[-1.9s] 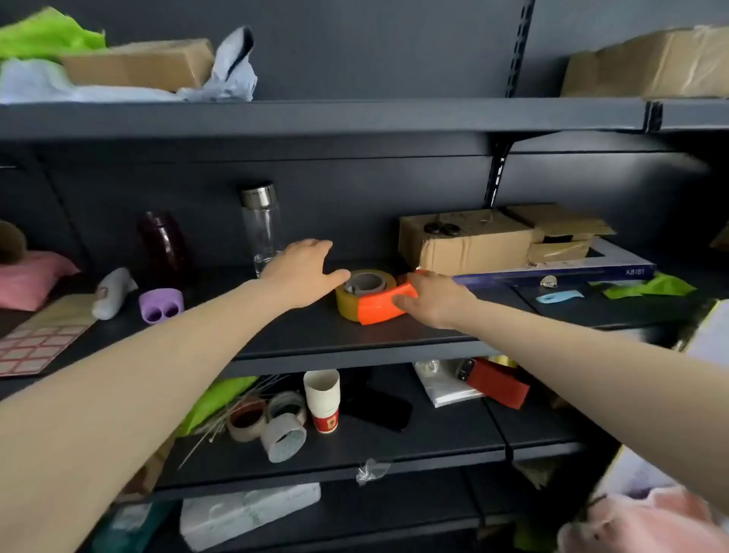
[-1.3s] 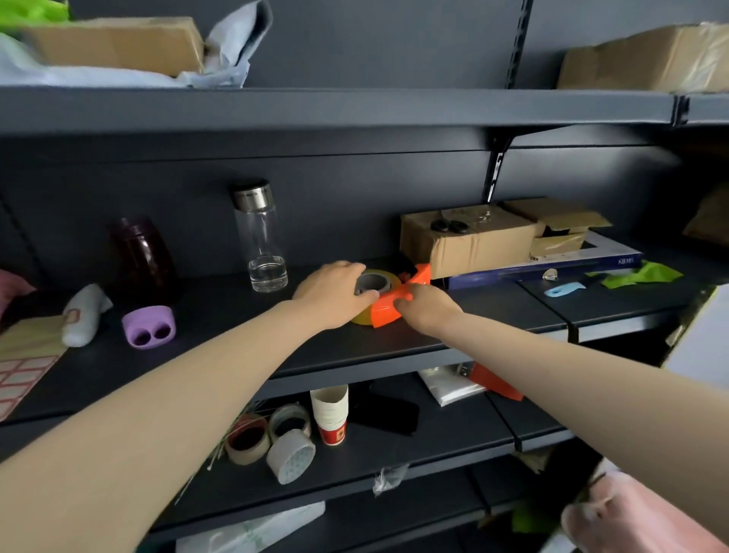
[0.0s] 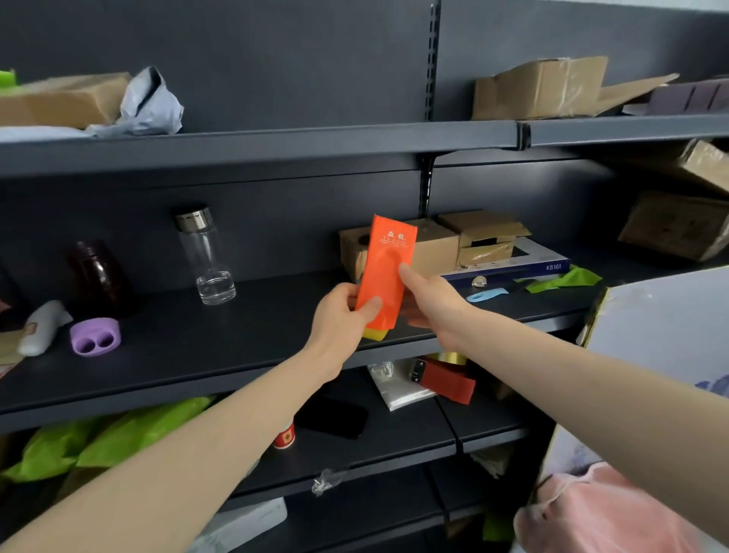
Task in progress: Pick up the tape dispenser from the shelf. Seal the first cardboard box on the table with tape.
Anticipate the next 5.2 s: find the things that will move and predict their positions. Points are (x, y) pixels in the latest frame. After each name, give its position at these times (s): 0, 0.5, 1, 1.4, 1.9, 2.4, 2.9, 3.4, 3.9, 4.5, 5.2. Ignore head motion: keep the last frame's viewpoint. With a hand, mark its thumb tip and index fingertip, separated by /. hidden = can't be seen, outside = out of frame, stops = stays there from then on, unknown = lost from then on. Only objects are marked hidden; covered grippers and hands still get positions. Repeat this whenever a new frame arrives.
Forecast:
orange tape dispenser with tape roll: (385, 277) (487, 303) (673, 402) outside hidden hidden hidden hidden hidden hidden outside
left hand: (375, 294)/(368, 290) (471, 321)/(451, 309) (563, 359)/(539, 333) outside unknown
right hand: (398, 266)/(389, 288) (502, 275)/(498, 304) (697, 373)/(679, 394) outside unknown

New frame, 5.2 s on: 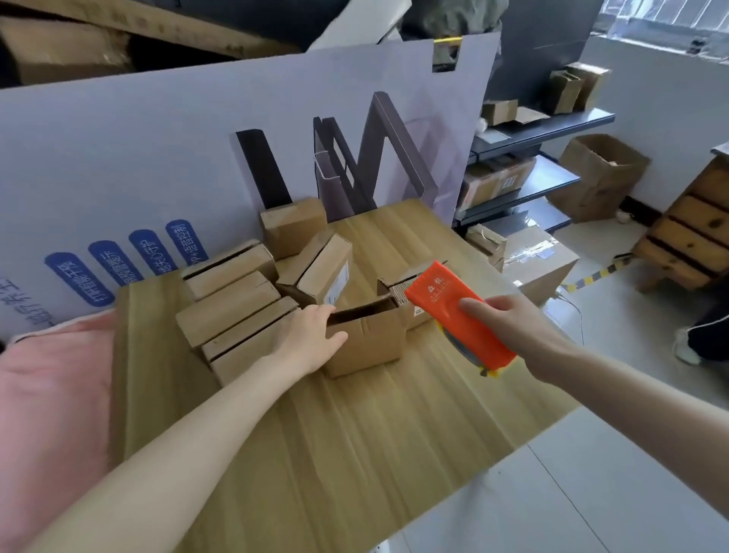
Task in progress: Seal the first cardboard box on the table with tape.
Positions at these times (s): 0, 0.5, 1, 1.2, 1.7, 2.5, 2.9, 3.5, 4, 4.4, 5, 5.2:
orange tape dispenser with tape roll: (460, 319) (425, 277) (418, 278) (416, 285) (395, 327) (385, 343) (384, 343) (371, 348) (365, 351) (356, 354) stops
small brown cardboard box: (364, 336) (364, 336) (366, 334) (364, 335) (364, 378) (360, 383) stops
left hand: (347, 328)/(334, 303) (350, 316)/(331, 300) (354, 314)/(344, 303) (354, 323)/(347, 309) (341, 369)/(347, 349) (328, 336)/(343, 354) (336, 341)/(342, 339) (318, 351)/(328, 345) (291, 370)/(298, 365) (295, 375)/(298, 373) (306, 370)/(290, 376) (299, 373)/(285, 372)
right hand: (456, 296)/(461, 319) (421, 264)/(424, 280) (417, 267)/(418, 281) (413, 273)/(417, 288) (386, 310)/(401, 328) (376, 332)/(394, 342) (376, 332)/(392, 340) (366, 336)/(384, 347) (357, 337)/(374, 347) (343, 340)/(369, 348) stops

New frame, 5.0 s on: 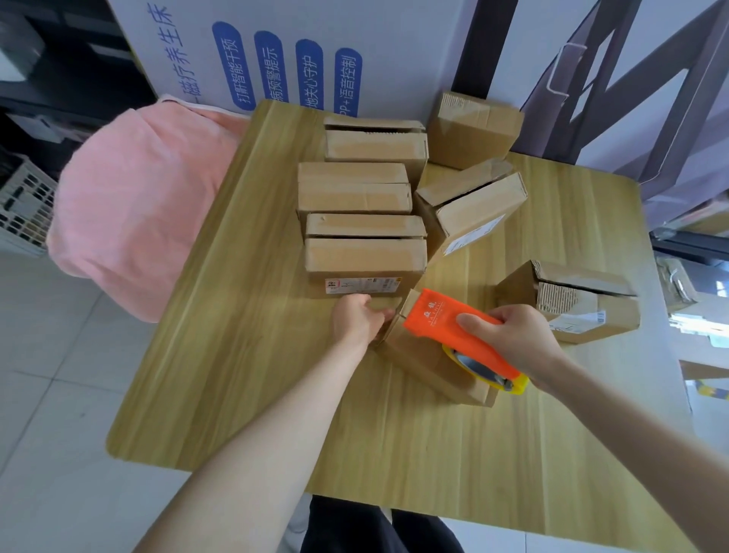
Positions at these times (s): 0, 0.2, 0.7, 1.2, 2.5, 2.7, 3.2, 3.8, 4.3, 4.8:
orange tape dispenser with tape roll: (465, 341) (465, 342) (464, 341) (474, 348) (540, 399) (544, 403) (553, 417) (564, 408) (566, 410) (551, 405)
small brown cardboard box: (436, 356) (436, 356) (439, 357) (447, 365) (447, 351) (449, 352) (453, 351) (455, 351) stops
left hand: (393, 307)/(373, 299) (385, 307)/(371, 294) (393, 301)/(410, 306) (419, 290)/(421, 300) (492, 328)/(472, 336) (492, 328)/(470, 337) (493, 330)/(470, 337) stops
right hand: (458, 313)/(478, 337) (459, 312)/(480, 336) (459, 315)/(483, 343) (468, 324)/(500, 354) (544, 389)/(552, 401) (549, 394)/(561, 412) (555, 401)/(572, 423) (549, 372)/(577, 390) (543, 366)/(572, 383) (542, 370)/(564, 393)

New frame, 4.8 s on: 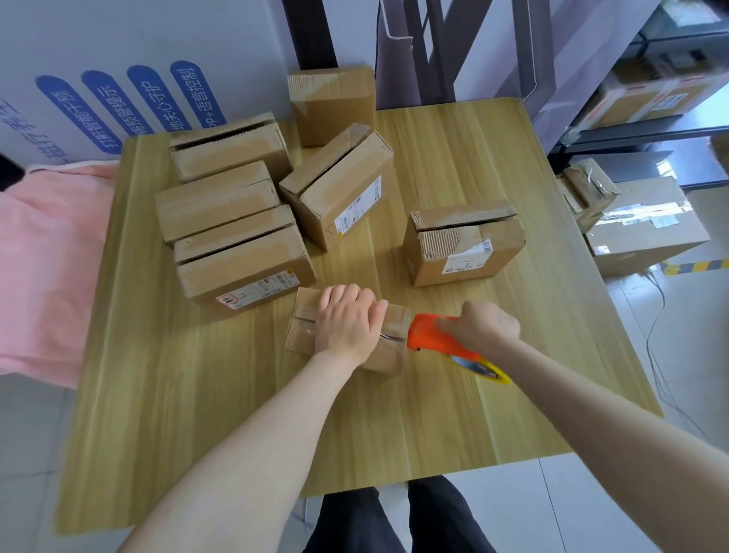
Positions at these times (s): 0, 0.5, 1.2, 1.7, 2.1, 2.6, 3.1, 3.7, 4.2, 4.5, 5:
orange tape dispenser with tape roll: (456, 345) (461, 302) (443, 300) (429, 302) (425, 303) (416, 322) (412, 326) (419, 311) (484, 336) (486, 346) (461, 343)
small brown cardboard box: (349, 331) (344, 367) stops
left hand: (379, 298)/(368, 310) (336, 313)/(317, 312) (379, 261)/(392, 262) (373, 266)/(375, 264) (342, 238)/(369, 265) (357, 279)/(359, 278) (346, 285)/(346, 286) (334, 279)/(348, 274) (303, 275)/(300, 278) (330, 288)/(327, 292) (329, 298)/(330, 298)
right hand: (440, 315)/(465, 330) (468, 282)/(468, 306) (464, 289)/(457, 298) (443, 290)/(434, 294) (442, 293)/(428, 290) (434, 313)/(441, 324) (425, 319)/(436, 327) (424, 297)/(447, 312) (485, 321)/(498, 335) (484, 326)/(501, 340) (460, 324)/(481, 338)

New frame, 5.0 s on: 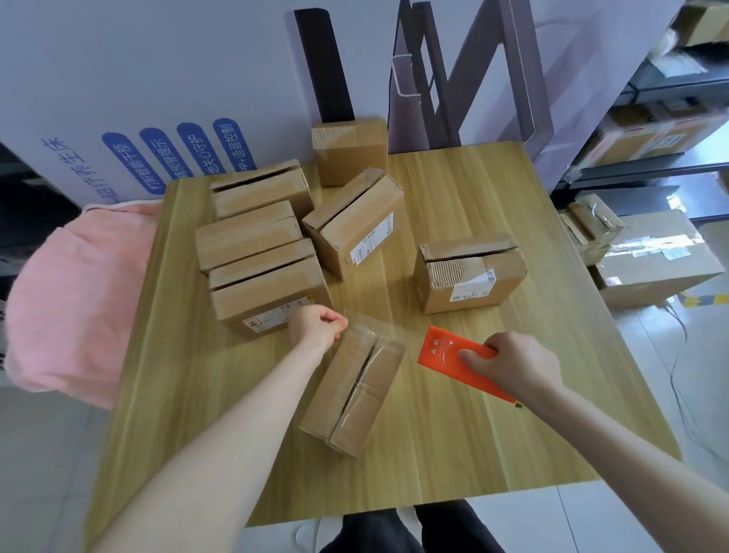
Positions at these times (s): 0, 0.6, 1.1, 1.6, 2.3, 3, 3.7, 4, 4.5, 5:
orange tape dispenser with tape roll: (467, 365) (447, 362) (434, 349) (432, 358) (431, 339) (431, 337) (431, 336) (430, 338) (439, 334) (436, 335)
small brown cardboard box: (353, 389) (353, 389) (362, 388) (370, 386) (400, 368) (407, 374) (401, 376) (401, 378) (403, 371) (402, 371)
left hand: (344, 322)/(345, 322) (325, 325)/(326, 320) (346, 328)/(338, 324) (344, 332)/(335, 329) (357, 341)/(342, 348) (384, 334)/(378, 307) (379, 341)/(398, 321) (382, 329)/(394, 322) (361, 340)/(343, 327) (355, 346)/(348, 340)
right hand: (465, 346)/(486, 361) (446, 346)/(468, 361) (433, 330)/(461, 346) (417, 339)/(431, 349) (444, 314)/(445, 354) (444, 310)/(443, 348) (446, 310)/(443, 349) (444, 310)/(439, 348) (454, 307)/(448, 341) (450, 308)/(444, 342)

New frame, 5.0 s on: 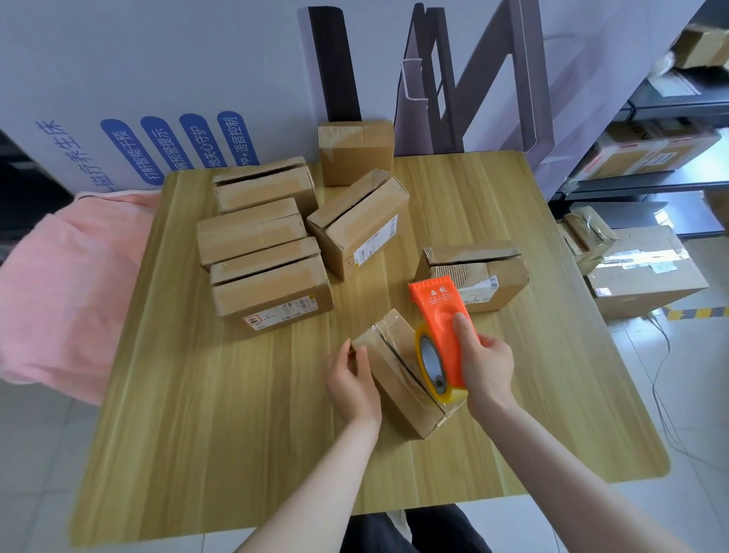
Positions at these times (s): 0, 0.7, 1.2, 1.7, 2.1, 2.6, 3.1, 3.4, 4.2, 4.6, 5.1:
orange tape dispenser with tape roll: (442, 339) (477, 330) (492, 349) (446, 349) (434, 353) (423, 347) (446, 341) (466, 358) (440, 358) (442, 361) (433, 345)
small brown cardboard box: (406, 374) (404, 378) (394, 367) (350, 382) (350, 382) (350, 382) (350, 382) (350, 382) (350, 382) (350, 382) (359, 381)
left hand: (358, 347)/(351, 340) (347, 344)/(342, 314) (404, 340)/(390, 330) (373, 290)/(382, 301) (389, 301)/(391, 312) (379, 309)/(374, 307) (330, 297)/(341, 287) (333, 307)/(333, 302) (342, 312)/(340, 310) (334, 310)/(327, 303) (344, 318)/(343, 320)
right hand: (458, 312)/(449, 346) (503, 309)/(491, 340) (513, 323)/(507, 362) (454, 336)/(455, 355) (443, 342)/(448, 355) (429, 334)/(436, 351) (452, 329)/(462, 344) (469, 343)/(479, 356) (443, 343)/(461, 361) (444, 346)/(462, 365) (431, 326)/(455, 337)

